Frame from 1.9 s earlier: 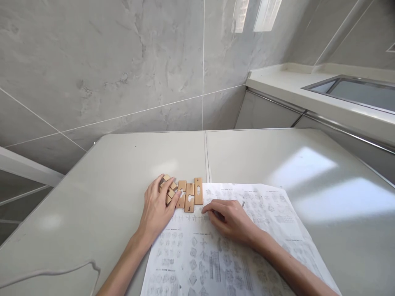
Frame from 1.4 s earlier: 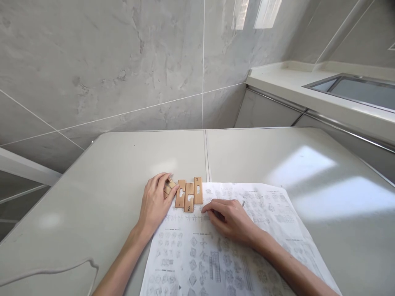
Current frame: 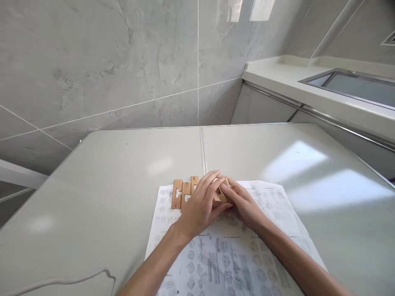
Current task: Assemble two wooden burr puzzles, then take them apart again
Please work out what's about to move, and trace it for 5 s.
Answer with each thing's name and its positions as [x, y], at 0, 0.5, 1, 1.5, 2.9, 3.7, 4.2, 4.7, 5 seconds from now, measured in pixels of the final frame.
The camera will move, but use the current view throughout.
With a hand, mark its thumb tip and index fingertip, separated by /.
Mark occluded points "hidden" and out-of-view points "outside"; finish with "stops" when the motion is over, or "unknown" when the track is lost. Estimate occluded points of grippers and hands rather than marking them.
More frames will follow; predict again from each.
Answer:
small notched wooden block: [221, 196] [214, 187] [219, 192] [215, 188] [213, 187] [217, 183] [218, 183] [219, 186] [217, 186]
small notched wooden block: hidden hidden [233, 185] [234, 177] [227, 188] [219, 187] stops
small notched wooden block: [225, 185] [226, 188] [238, 186] [240, 189] [237, 187] [238, 186] [238, 187] [237, 186] [236, 179]
left hand: [230, 205]/[230, 179] [226, 202]/[227, 176] [233, 208]/[218, 177] [201, 181]/[222, 182] [220, 196]/[218, 207] [225, 194]/[231, 207] [226, 193]/[232, 209] [228, 196]/[224, 180] [222, 192]/[223, 190]
right hand: [221, 183]/[214, 187] [224, 181]/[215, 179] [232, 174]/[225, 188] [237, 171]/[232, 184] [224, 187]/[222, 190] [221, 186]/[224, 188] [221, 185]/[226, 189] [222, 184]/[226, 190] [231, 178]/[224, 187]

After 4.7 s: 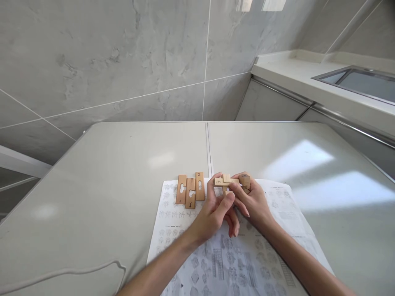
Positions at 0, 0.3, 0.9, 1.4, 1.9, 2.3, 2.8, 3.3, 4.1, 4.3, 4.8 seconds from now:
small notched wooden block: [226, 182] [224, 182] [219, 183] [222, 186] [222, 187] [223, 189] [224, 191] [224, 192] [226, 190] [227, 189] [232, 181]
small notched wooden block: [226, 182] [225, 183] [220, 179] [218, 180] [217, 181] [218, 181] [220, 183] [220, 184] [220, 185] [221, 188] [225, 179]
small notched wooden block: [245, 183] [244, 176] [242, 179] [237, 183] [231, 185] [230, 185] [228, 188] [229, 189] [233, 187] [234, 191] [236, 182]
left hand: [236, 192]/[230, 176] [230, 188]/[230, 186] [218, 181]/[218, 193] [234, 193]/[216, 176] [237, 197]/[217, 176] [238, 200]/[220, 175] [237, 200]/[222, 175] [237, 199]/[222, 175] [240, 203]/[225, 175] [239, 204]/[227, 174] [235, 198]/[219, 170]
right hand: [230, 180]/[232, 187] [239, 174]/[230, 183] [248, 171]/[235, 180] [233, 181]/[234, 181] [231, 183]/[230, 183] [232, 185]/[232, 183] [233, 186]/[232, 186] [235, 186]/[232, 186] [235, 183]/[233, 201] [238, 181]/[235, 201] [243, 175]/[243, 194]

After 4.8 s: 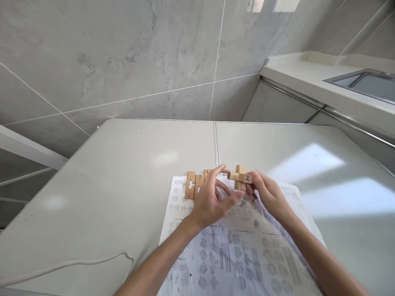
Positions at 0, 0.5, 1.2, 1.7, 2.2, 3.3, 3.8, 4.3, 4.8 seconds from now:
small notched wooden block: [241, 178] [286, 185] [291, 189] [294, 191] [290, 191] stops
small notched wooden block: [234, 176] [279, 184] [284, 187] [286, 189] [282, 189] stops
small notched wooden block: [246, 178] [292, 186] [297, 191] stops
flat wooden piece with C-shaped slot: [198, 185] [198, 185] [198, 185] [198, 185] [198, 185] [199, 191] [204, 181] [206, 180] [213, 188]
flat wooden piece with closed oval slot: [207, 173] [207, 173] [207, 173] [207, 173] [207, 173] [213, 198] [221, 188] [235, 173] [231, 176]
left hand: [244, 193]/[228, 166] [233, 187]/[230, 176] [230, 183]/[232, 183] [204, 184]/[199, 168] [202, 210]/[201, 171] [213, 208]/[206, 174] [208, 192]/[198, 196] [202, 182]/[193, 198] [208, 189]/[198, 203]
right hand: [252, 172]/[251, 191] [296, 183]/[304, 198] [302, 190]/[308, 203] [304, 202]/[299, 200] [217, 201]/[211, 180] [225, 215]/[211, 186] [237, 200]/[218, 179] [254, 180]/[230, 170] [246, 184]/[226, 168]

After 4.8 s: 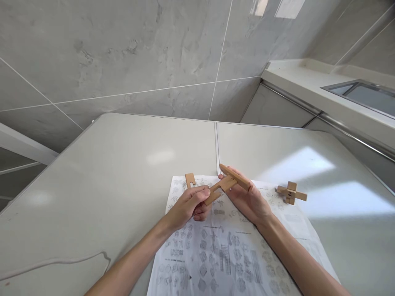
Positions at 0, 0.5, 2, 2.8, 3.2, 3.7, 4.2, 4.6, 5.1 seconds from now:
flat wooden piece with C-shaped slot: [219, 188] [217, 186] [209, 185] [212, 185] [210, 188] [218, 192] [218, 195] [216, 193] [209, 184]
flat wooden piece with closed oval slot: [236, 177] [235, 178] [230, 181] [231, 181] [230, 182] [219, 190] [222, 194] [224, 191] [216, 180]
left hand: [212, 190]/[201, 203] [208, 186]/[196, 200] [202, 179]/[193, 196] [203, 179]/[195, 196] [205, 182]/[197, 198] [211, 185]/[211, 201] [213, 186]/[205, 203] [210, 185]/[207, 203] [202, 178]/[200, 197]
right hand: [251, 185]/[229, 169] [251, 189]/[229, 169] [235, 199]/[228, 170] [238, 200]/[226, 169] [235, 201]/[226, 169] [227, 211]/[215, 174] [225, 219]/[216, 174] [225, 215]/[218, 173] [226, 213]/[220, 169]

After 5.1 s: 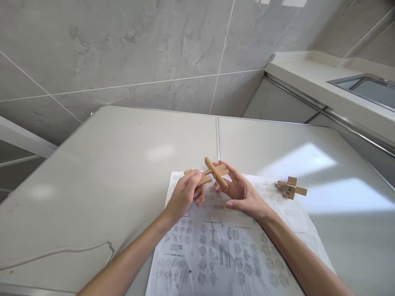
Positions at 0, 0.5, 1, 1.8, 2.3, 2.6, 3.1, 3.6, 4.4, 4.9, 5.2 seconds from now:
flat wooden piece with C-shaped slot: [188, 173] [188, 173] [200, 189] [211, 188] [213, 187] [210, 183] [238, 162] [232, 171] [222, 173] [218, 179] [218, 178]
flat wooden piece with C-shaped slot: [210, 175] [195, 163] [203, 163] [196, 162] [197, 162] [196, 162] [205, 167] [210, 171] [215, 177] [219, 183] [220, 183]
flat wooden piece with closed oval slot: [217, 173] [198, 159] [204, 159] [196, 158] [197, 157] [196, 157] [206, 163] [211, 167] [215, 172] [219, 178] [220, 178]
left hand: [202, 171]/[200, 191] [186, 164]/[187, 185] [194, 166]/[198, 185] [200, 167]/[202, 166] [200, 167]/[203, 166] [198, 167]/[202, 166] [205, 172]/[210, 174] [209, 176]/[214, 179] [214, 182]/[222, 185] [218, 188]/[223, 196] [225, 197]/[226, 205]
right hand: [225, 207]/[220, 163] [216, 191]/[214, 182] [205, 205]/[197, 188] [214, 190]/[210, 183] [213, 188]/[211, 179] [214, 185]/[211, 185] [239, 167]/[238, 170] [237, 173]/[226, 170] [230, 176]/[221, 170] [226, 179]/[221, 183] [227, 179]/[223, 183]

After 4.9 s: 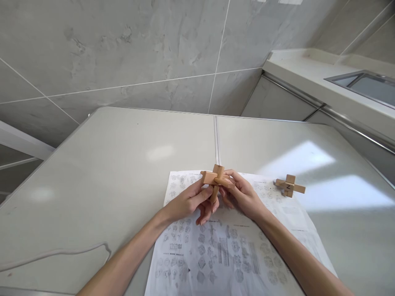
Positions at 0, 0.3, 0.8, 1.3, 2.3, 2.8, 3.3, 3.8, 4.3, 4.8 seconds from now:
flat wooden piece with C-shaped slot: [215, 179] [216, 178] [213, 177] [216, 172] [266, 168] stops
flat wooden piece with C-shaped slot: [217, 183] [218, 183] [218, 181] [217, 172] [266, 170] stops
flat wooden piece with closed oval slot: [217, 178] [217, 178] [218, 179] [217, 174] [267, 170] stops
left hand: [216, 188]/[221, 196] [222, 197]/[224, 205] [216, 192]/[217, 203] [207, 175]/[208, 190] [204, 171]/[203, 182] [205, 171]/[203, 182] [195, 164]/[196, 173] [180, 157]/[176, 164] [173, 155]/[168, 163] [149, 152]/[151, 156]
right hand: [224, 179]/[219, 182] [225, 179]/[221, 183] [224, 181]/[219, 189] [222, 179]/[221, 190] [266, 175]/[272, 172] [269, 175]/[275, 173] [249, 181]/[253, 187] [235, 186]/[233, 194] stops

